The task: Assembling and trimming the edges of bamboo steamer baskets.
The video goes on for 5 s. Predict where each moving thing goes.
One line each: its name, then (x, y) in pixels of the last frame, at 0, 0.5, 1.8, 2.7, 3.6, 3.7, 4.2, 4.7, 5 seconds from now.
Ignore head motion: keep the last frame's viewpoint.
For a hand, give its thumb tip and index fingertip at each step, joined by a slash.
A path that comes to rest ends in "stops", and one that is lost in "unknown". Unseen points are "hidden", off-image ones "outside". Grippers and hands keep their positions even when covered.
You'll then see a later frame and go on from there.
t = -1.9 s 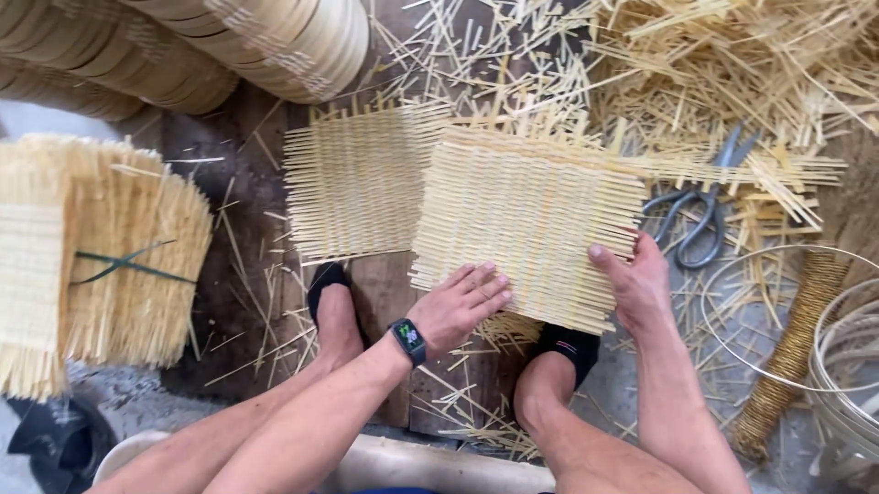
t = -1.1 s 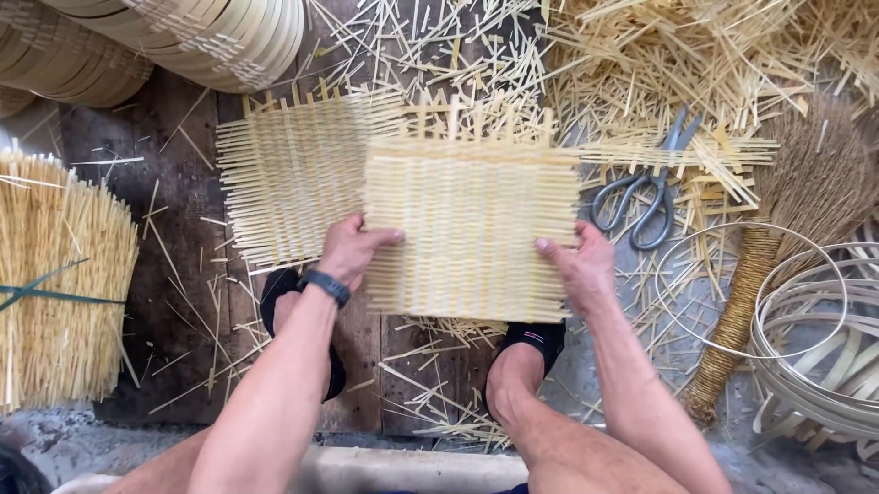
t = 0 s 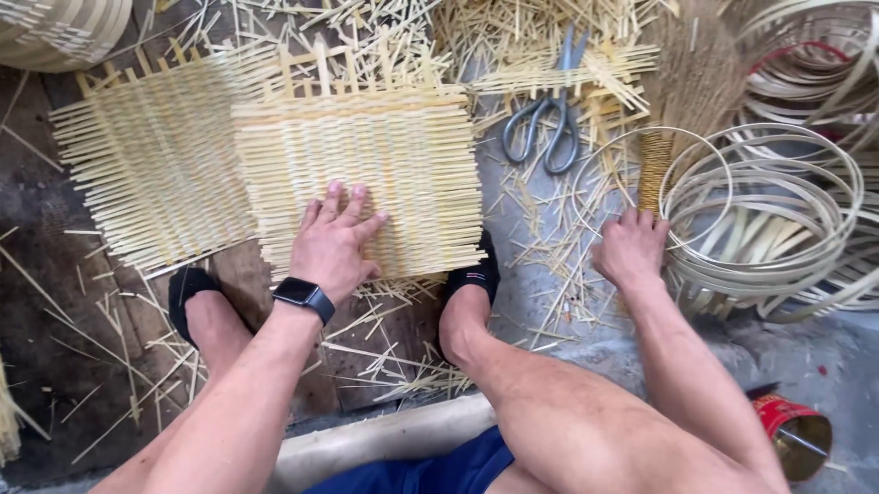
woven bamboo mat: (360, 182) (334, 216) stops
thin bamboo hoop: (652, 203) (538, 152) (376, 157) (452, 379) (429, 284) (403, 208) (409, 224) (415, 267) (394, 225)
left hand: (379, 272)/(386, 214) (385, 137)/(419, 131) (249, 174)/(280, 165) (306, 182)/(338, 268) (321, 204)/(323, 245) (282, 198)/(303, 234) (285, 174)/(303, 205) (321, 172)/(319, 206) (278, 164)/(301, 201)
right hand: (594, 239)/(604, 228) (546, 281)/(534, 256) (407, 277)/(408, 217) (373, 284)/(361, 284) (471, 180)/(462, 183) (522, 154)/(479, 184) (536, 152)/(490, 194) (494, 162)/(491, 208) (491, 136)/(504, 188)

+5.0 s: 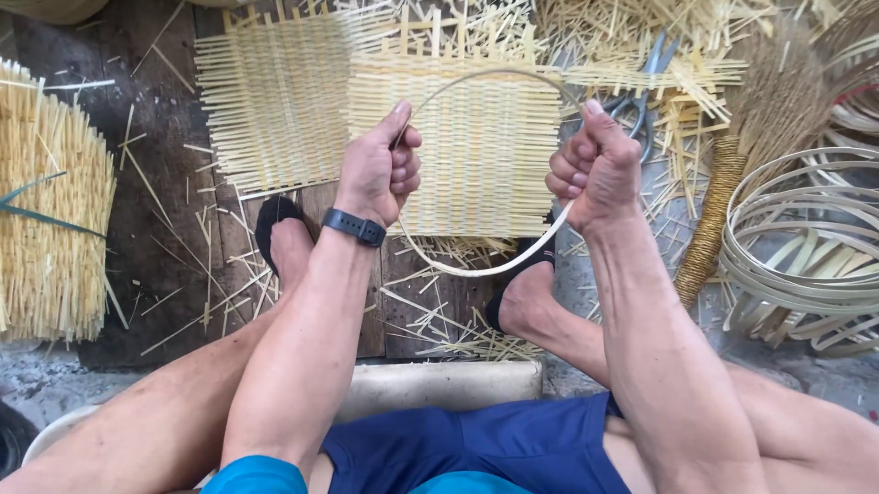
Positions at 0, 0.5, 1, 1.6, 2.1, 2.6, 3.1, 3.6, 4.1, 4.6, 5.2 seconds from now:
woven bamboo mat: (460, 140) (460, 140) (460, 140) (504, 138) (508, 118) (576, 95) (567, 109) (534, 132) (593, 99) (563, 145) (589, 103)
thin bamboo hoop: (489, 172) (451, 159) (446, 164) (463, 166) (445, 168) (468, 164) (462, 152) (445, 178) (488, 139) (485, 169) (500, 168)
gray metal scissors: (639, 103) (639, 103) (639, 103) (639, 103) (639, 103) (639, 103) (639, 103) (639, 103) (639, 103) (639, 103) (646, 162)
left hand: (396, 103)/(407, 140) (372, 144)/(369, 138) (380, 169)/(368, 158) (395, 164)/(383, 156) (379, 164)/(370, 162) (466, 85)/(467, 75) (453, 79)/(454, 66) (446, 90)/(430, 103) (505, 112)/(492, 80) (446, 213)/(444, 189) (523, 213)/(531, 170)
right hand: (593, 104)/(594, 154) (521, 155)/(523, 140) (517, 162)/(521, 152) (529, 164)/(534, 158) (519, 167)/(524, 159) (434, 217)/(442, 160) (443, 186)/(440, 150) (472, 92)/(463, 102) (688, 124)/(687, 136) (601, 195)/(609, 195) (599, 216)/(601, 212)

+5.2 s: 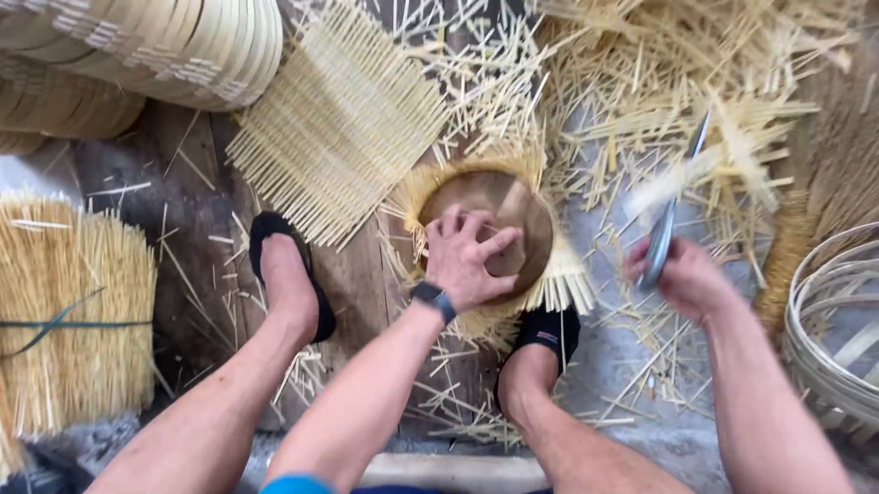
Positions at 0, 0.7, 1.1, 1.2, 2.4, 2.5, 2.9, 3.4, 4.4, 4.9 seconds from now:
woven bamboo mat: (488, 233) (475, 234) (477, 230) (479, 233) (476, 225) (474, 232) (475, 232) (470, 232) (461, 242) (463, 241)
thin bamboo hoop: (483, 233) (474, 234) (478, 230) (480, 233) (482, 228) (482, 236) (479, 236) (474, 233) (471, 243) (466, 245)
round wooden mold: (485, 231) (474, 230) (481, 226) (483, 229) (482, 228) (482, 236) (480, 236) (476, 234) (473, 244) (467, 246)
gray metal scissors: (669, 220) (578, 242) (578, 217) (559, 210) (587, 205) (569, 205) (571, 205) (565, 205) (547, 202) (552, 207)
left hand: (512, 281)/(518, 235) (512, 257)/(485, 199) (507, 270)/(500, 210) (506, 270)/(500, 211) (475, 267)/(460, 197) (476, 268)/(465, 198) (465, 269)/(475, 199) (464, 269)/(487, 210) (485, 291)/(493, 239) (486, 298)/(491, 263)
right hand: (631, 265)/(639, 256) (584, 250)/(605, 251) (596, 228)/(618, 223) (567, 217)/(604, 213) (597, 221)/(626, 222) (574, 219)/(614, 210) (576, 219)/(616, 206) (570, 236)/(618, 203) (569, 205)/(597, 205) (581, 218)/(603, 217)

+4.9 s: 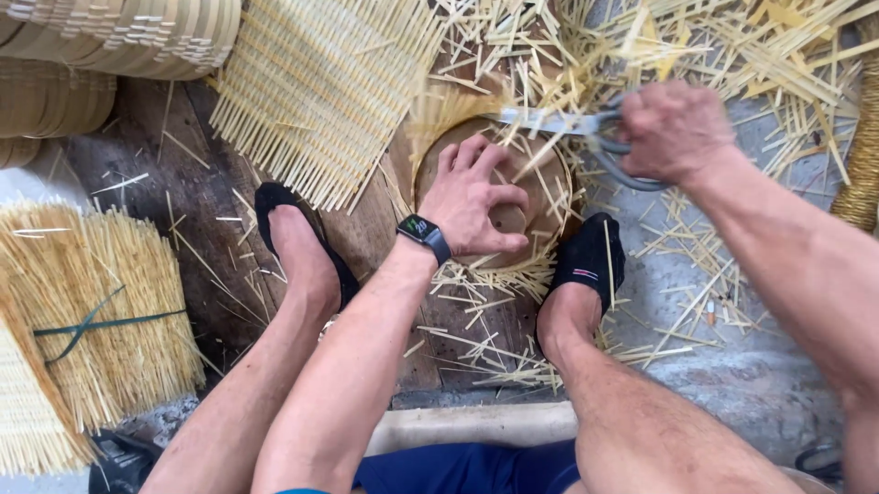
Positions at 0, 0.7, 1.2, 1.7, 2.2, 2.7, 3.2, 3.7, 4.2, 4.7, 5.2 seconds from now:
woven bamboo mat: (488, 185) (502, 186) (498, 200) hidden hidden hidden hidden hidden hidden hidden hidden
thin bamboo hoop: (492, 189) (499, 189) (498, 200) (489, 196) (507, 203) (515, 194) (527, 187) (510, 153) (505, 195) (515, 191) (516, 189)
round wooden mold: (493, 189) (499, 189) (498, 200) (490, 196) (507, 205) (517, 198) (527, 189) (509, 155) (505, 198) (517, 188) (518, 186)
gray metal scissors: (591, 128) (588, 138) (570, 134) (600, 130) (680, 93) (680, 93) (680, 93) (680, 93) (683, 111) (702, 142) (623, 143)
left hand: (521, 246)/(522, 205) (511, 220)/(503, 141) (484, 236)/(532, 173) (524, 244)/(512, 192) (463, 170)/(442, 154) (486, 160)/(467, 135) (455, 202)/(444, 196) (481, 226)/(485, 225) (450, 231)/(445, 210) (544, 214)/(468, 113) (540, 212)/(489, 129)
right hand: (628, 134)/(656, 129) (608, 144)/(656, 124) (613, 141)/(640, 129) (626, 149)/(655, 146) (572, 148)/(586, 117) (549, 142)/(555, 131) (598, 186)/(602, 182) (577, 194)/(577, 193) (651, 175)/(683, 154) (672, 208)/(705, 190) (668, 155)/(696, 148)

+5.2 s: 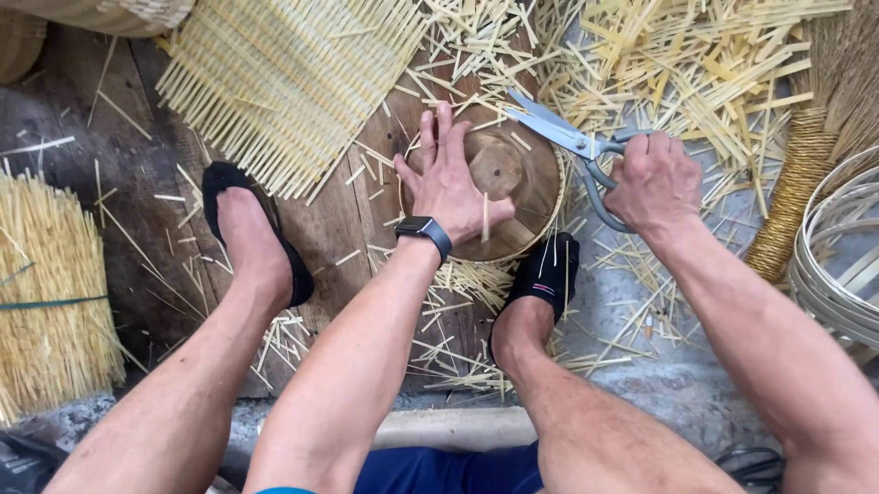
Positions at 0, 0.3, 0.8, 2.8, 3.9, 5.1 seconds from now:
woven bamboo mat: (291, 75) (291, 75) (291, 75) (291, 75) (291, 75) (471, 151)
round wooden mold: (486, 180) (489, 177) (486, 196) (478, 170) (506, 180) hidden
gray metal scissors: (584, 148) (649, 106) (633, 124) stops
left hand: (505, 207)/(461, 121) (511, 204)/(452, 104) (518, 115)/(504, 115) (162, 177)/(199, 170) outside (388, 254)/(411, 216)
right hand: (619, 164)/(643, 160) (640, 140)/(679, 146) (552, 160)/(555, 154) (527, 153)/(496, 145) (557, 180)/(556, 168) (630, 147)/(561, 134)

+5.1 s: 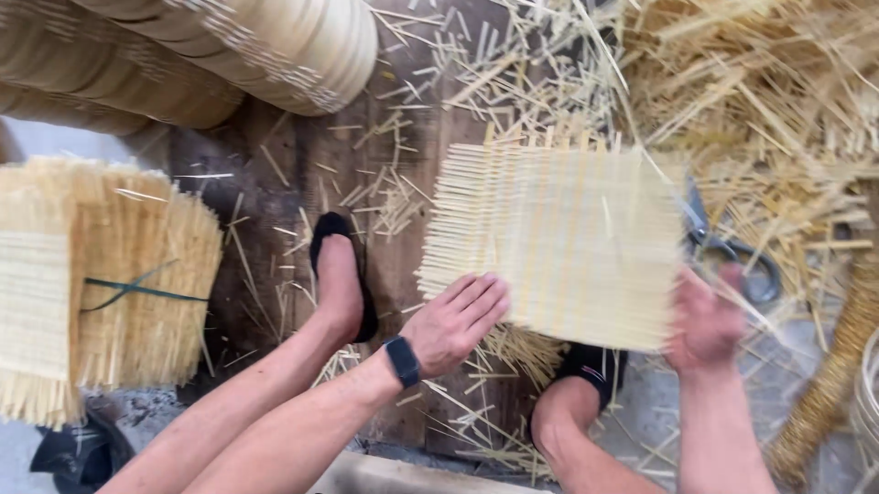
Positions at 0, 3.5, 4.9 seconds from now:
woven bamboo mat: (556, 244) (407, 218) (624, 272)
stack of bamboo steamer baskets: hidden outside (500, 29)
left hand: (473, 315)/(504, 287) outside (525, 264)/(514, 249)
right hand: (710, 270)/(644, 247) outside (704, 291)/(701, 277)

